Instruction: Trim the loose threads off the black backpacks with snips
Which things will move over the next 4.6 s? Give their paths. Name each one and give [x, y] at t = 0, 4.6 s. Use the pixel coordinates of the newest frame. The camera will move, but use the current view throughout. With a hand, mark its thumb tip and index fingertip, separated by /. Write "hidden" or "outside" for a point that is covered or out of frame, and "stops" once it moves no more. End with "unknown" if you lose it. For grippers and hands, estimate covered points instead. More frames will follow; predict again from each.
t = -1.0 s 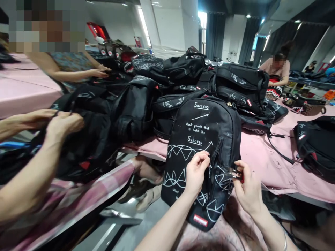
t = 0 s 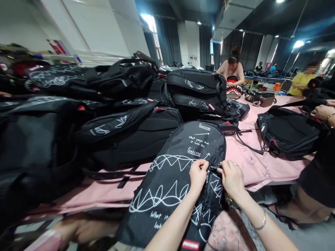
black backpack with white doodles: [179, 183] outside

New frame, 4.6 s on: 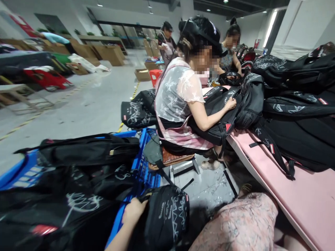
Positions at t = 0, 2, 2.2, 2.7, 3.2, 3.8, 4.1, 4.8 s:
black backpack with white doodles: [301, 136] [329, 176] outside outside outside outside outside outside
left hand: [146, 201]/[139, 204] outside/[330, 193] outside outside outside outside outside [292, 213]/[285, 215]

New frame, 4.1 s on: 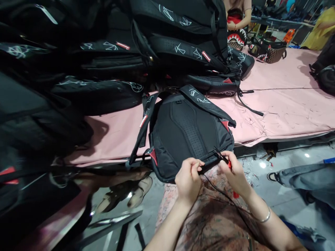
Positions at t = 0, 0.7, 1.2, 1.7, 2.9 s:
thread snips with red grip: [224, 159] [217, 166] [212, 171] [203, 180] [183, 187]
left hand: [194, 162]/[197, 164] [110, 218]/[116, 222] [175, 182]/[182, 180] [169, 186]/[174, 182] [162, 182]/[163, 183]

